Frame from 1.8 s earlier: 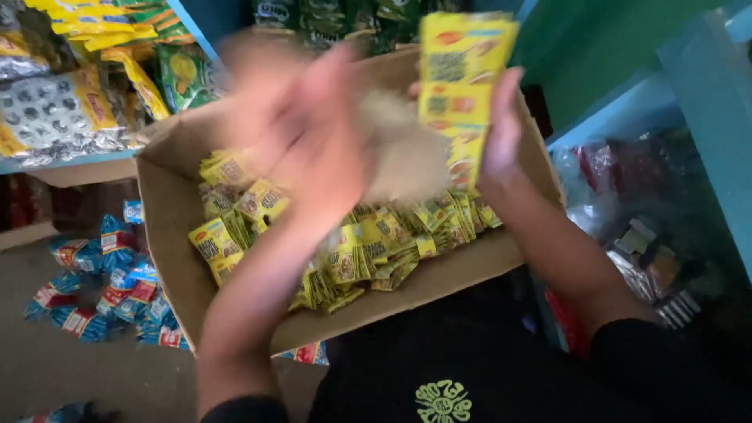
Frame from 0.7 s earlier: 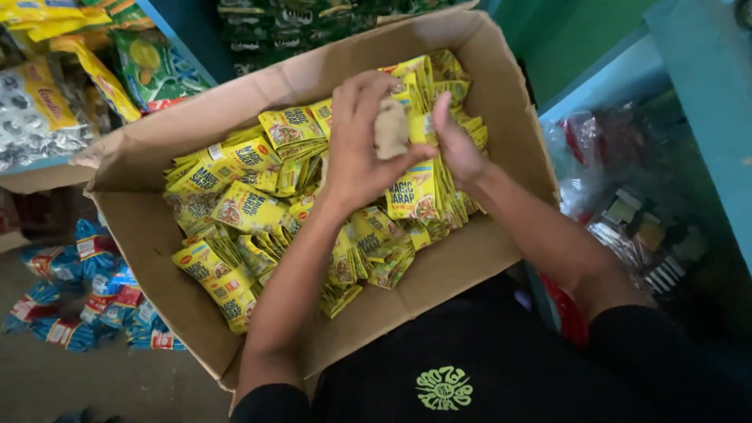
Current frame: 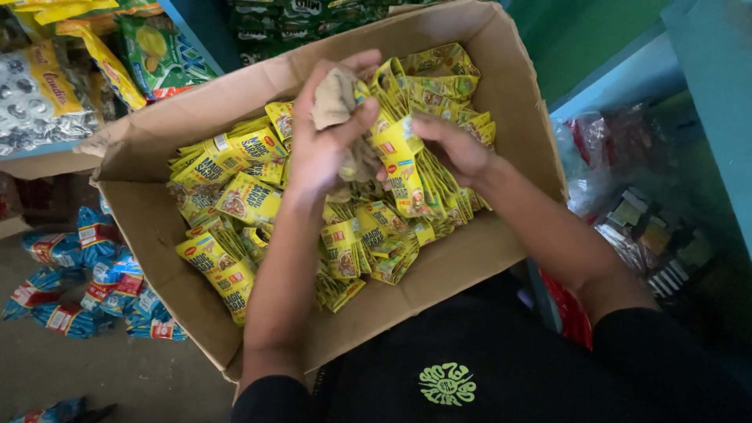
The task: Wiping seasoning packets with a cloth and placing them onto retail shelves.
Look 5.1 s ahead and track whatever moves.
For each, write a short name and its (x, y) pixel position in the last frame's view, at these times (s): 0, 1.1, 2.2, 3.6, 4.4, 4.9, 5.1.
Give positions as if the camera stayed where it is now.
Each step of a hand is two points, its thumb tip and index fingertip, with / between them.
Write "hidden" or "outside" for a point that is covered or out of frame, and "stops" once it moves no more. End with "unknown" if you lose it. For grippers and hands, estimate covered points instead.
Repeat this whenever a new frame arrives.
beige wiping cloth: (337, 108) (401, 156) (360, 101) (416, 139) (378, 83) (350, 88) (354, 77)
bundle of yellow seasoning packets: (405, 147) (436, 83) (403, 130) (412, 76) (403, 155) (385, 170) (393, 166)
left hand: (380, 106)/(362, 64) (443, 151)/(435, 104) (371, 103)/(344, 40) (442, 127)/(391, 60) (383, 87)/(360, 31) (369, 80)/(364, 103) (360, 71)/(355, 54)
right hand: (415, 123)/(379, 130) (459, 70)/(406, 77) (403, 133)/(383, 139) (434, 81)/(410, 82) (409, 111)/(391, 121) (379, 147)/(369, 122) (375, 157)/(372, 128)

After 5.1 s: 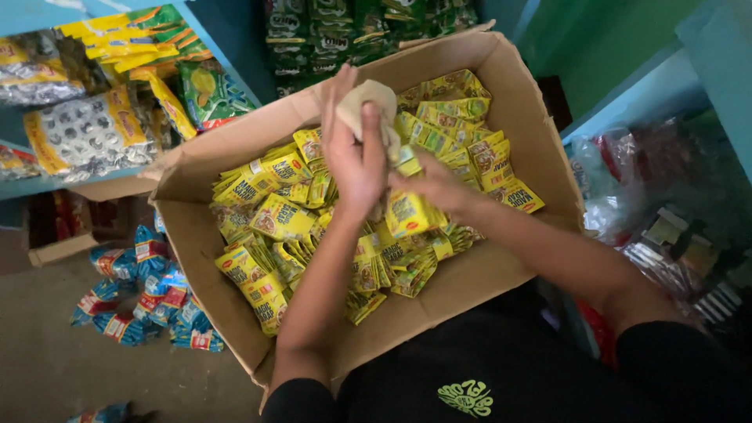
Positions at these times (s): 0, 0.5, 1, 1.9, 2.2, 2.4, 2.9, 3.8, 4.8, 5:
beige wiping cloth: (368, 109) (432, 135) (445, 150) (438, 151) (391, 143) (377, 145) (361, 164) (365, 182) (331, 141) (339, 163)
bundle of yellow seasoning packets: (408, 188) (452, 94) (482, 92) (477, 100) (436, 150) (438, 172) (425, 180) (439, 191) (422, 185) (439, 135)
left hand: (373, 104)/(369, 90) (443, 154)/(424, 126) (451, 164)/(448, 133) (454, 167)/(434, 128) (424, 139)/(379, 86) (423, 155)/(410, 100) (399, 168)/(385, 142) (367, 181)/(392, 161) (352, 146)/(333, 108) (368, 155)/(330, 134)
right hand: (390, 180)/(388, 153) (441, 134)/(445, 107) (507, 73)/(473, 63) (516, 80)/(470, 65) (450, 129)/(422, 117) (456, 123)/(409, 134) (446, 172)/(398, 163) (437, 178)/(406, 191) (429, 168)/(393, 179) (452, 121)/(411, 139)

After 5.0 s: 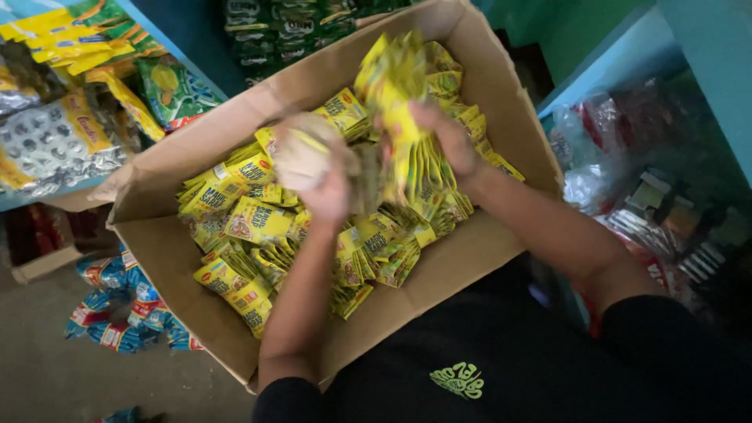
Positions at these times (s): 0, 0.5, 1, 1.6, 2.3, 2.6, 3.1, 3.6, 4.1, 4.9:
beige wiping cloth: (308, 155) (364, 138) (332, 123) (378, 134) (415, 133) (365, 123) (396, 154) (353, 158) (373, 133) (351, 132)
bundle of yellow seasoning packets: (405, 118) (417, 116) (388, 152) (437, 108) (433, 91) (403, 119) (429, 83) (456, 99) (402, 173) (394, 174)
left hand: (338, 144)/(293, 126) (384, 138)/(365, 101) (351, 117)/(333, 96) (423, 157)/(406, 98) (433, 143)/(389, 95) (385, 129)/(340, 77) (424, 151)/(389, 103) (399, 149)/(353, 100) (388, 127)/(327, 76) (367, 123)/(313, 73)
right hand: (416, 102)/(377, 124) (412, 124)/(396, 105) (387, 156)/(367, 122) (473, 93)/(424, 72) (464, 82)/(433, 85) (420, 103)/(391, 93) (472, 57)/(434, 39) (516, 58)/(435, 71) (403, 134)/(380, 139) (402, 126)/(397, 122)

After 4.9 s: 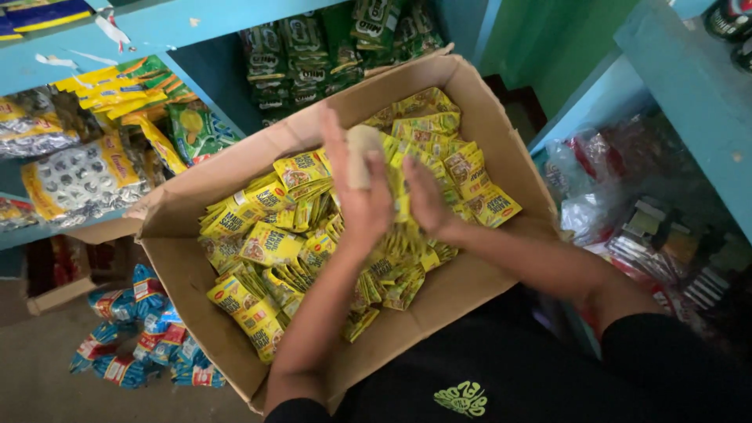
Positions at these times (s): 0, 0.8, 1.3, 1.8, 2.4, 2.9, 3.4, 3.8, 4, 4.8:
beige wiping cloth: (363, 155) (402, 200) (423, 159) (390, 156) (412, 153) (418, 158) (418, 163) (389, 183) (319, 169) (306, 113)
bundle of yellow seasoning packets: (399, 197) (431, 154) (459, 127) (419, 127) (445, 130) (450, 124) (449, 125) (431, 123) (467, 97) (349, 148)
left hand: (377, 148)/(331, 104) (366, 151)/(362, 119) (441, 203)/(424, 135) (449, 175)/(398, 122) (442, 172)/(402, 139) (460, 190)/(411, 132) (458, 200)/(425, 142) (410, 197)/(394, 146) (300, 145)/(281, 128) (306, 138)/(332, 125)
right hand: (408, 154)/(403, 150) (462, 104)/(424, 111) (491, 100)/(449, 100) (450, 117)/(421, 91) (488, 89)/(430, 90) (497, 79)/(431, 93) (456, 98)/(428, 94) (437, 108)/(411, 111) (458, 113)/(445, 89) (348, 165)/(348, 135)

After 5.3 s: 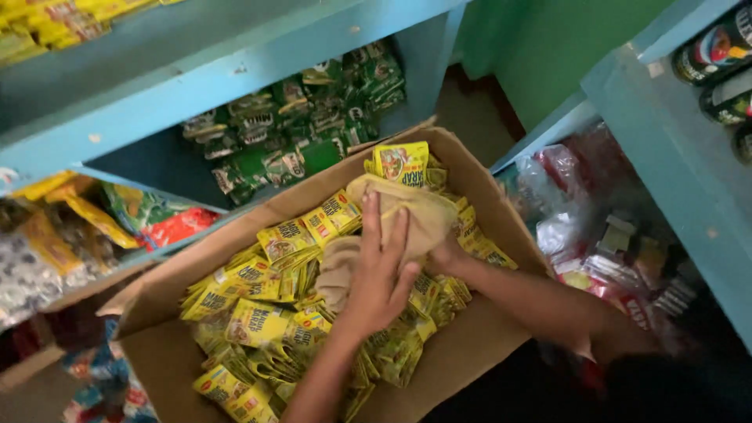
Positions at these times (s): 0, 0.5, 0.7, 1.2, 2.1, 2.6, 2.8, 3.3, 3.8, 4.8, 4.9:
beige wiping cloth: (397, 223) (342, 245) (310, 243) (368, 235) (345, 217) (355, 265) (337, 278) (280, 273) (350, 305) (381, 236) (344, 236)
bundle of yellow seasoning packets: (403, 176) (370, 262) (359, 274) (387, 175) (402, 279) (334, 196) (335, 195) (396, 181) (428, 171) (433, 196) (410, 224)
cardboard box of yellow packets: (329, 300) (329, 300) (329, 300) (329, 300) (380, 276) (361, 288) (344, 307) (337, 358) stops
left hand: (414, 257)/(409, 214) (322, 235)/(331, 233) (288, 235)/(302, 228) (394, 253)/(360, 222) (340, 174)/(317, 168) (318, 206)/(320, 214) (297, 222)/(301, 231) (230, 239)/(252, 219) (419, 269)/(387, 225) (383, 251)/(376, 245) (356, 247)/(351, 247)
right hand: (400, 202)/(397, 182) (367, 260)/(365, 236) (347, 279)/(352, 248) (384, 191)/(386, 168) (399, 280)/(405, 248) (327, 195)/(335, 183) (334, 197)/(334, 179) (400, 182)/(397, 167) (452, 186)/(421, 173) (433, 211)/(429, 192) (421, 227)/(410, 207)

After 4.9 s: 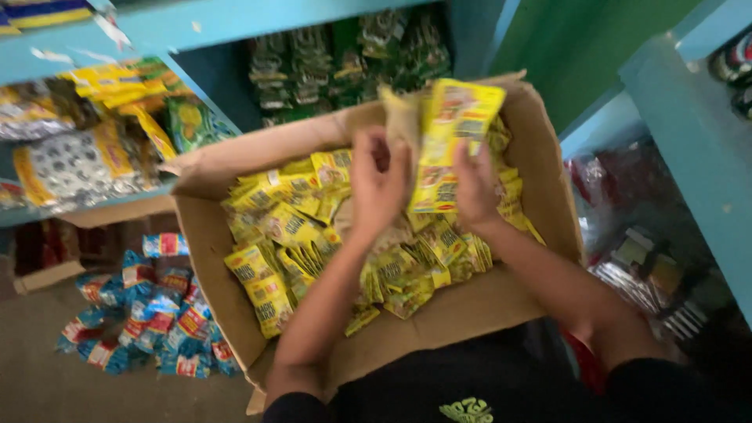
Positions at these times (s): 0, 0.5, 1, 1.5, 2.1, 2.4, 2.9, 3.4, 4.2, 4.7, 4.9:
beige wiping cloth: (401, 132) (436, 182) (417, 174) (362, 143) (412, 136) (384, 154) (452, 141) (381, 127) (411, 182) (439, 166) (423, 170)
bundle of yellow seasoning packets: (455, 145) (471, 131) (447, 138) (408, 194) (466, 141) (459, 152) (472, 114) (407, 189) (484, 124) (486, 122) (482, 129)
left hand: (409, 143)/(404, 144) (430, 201)/(439, 168) (426, 174)/(406, 157) (354, 149)/(352, 136) (439, 161)/(421, 128) (369, 132)/(366, 100) (469, 189)/(458, 146) (380, 125)/(387, 137) (419, 153)/(418, 145) (456, 211)/(451, 148) (446, 197)/(430, 170)
right hand: (466, 144)/(457, 133) (485, 143)/(476, 130) (441, 169)/(435, 162) (416, 184)/(401, 162) (480, 143)/(460, 136) (475, 145)/(456, 144) (461, 145)/(453, 129) (415, 185)/(403, 178) (505, 128)/(485, 126) (508, 118)/(469, 114) (495, 135)/(462, 130)

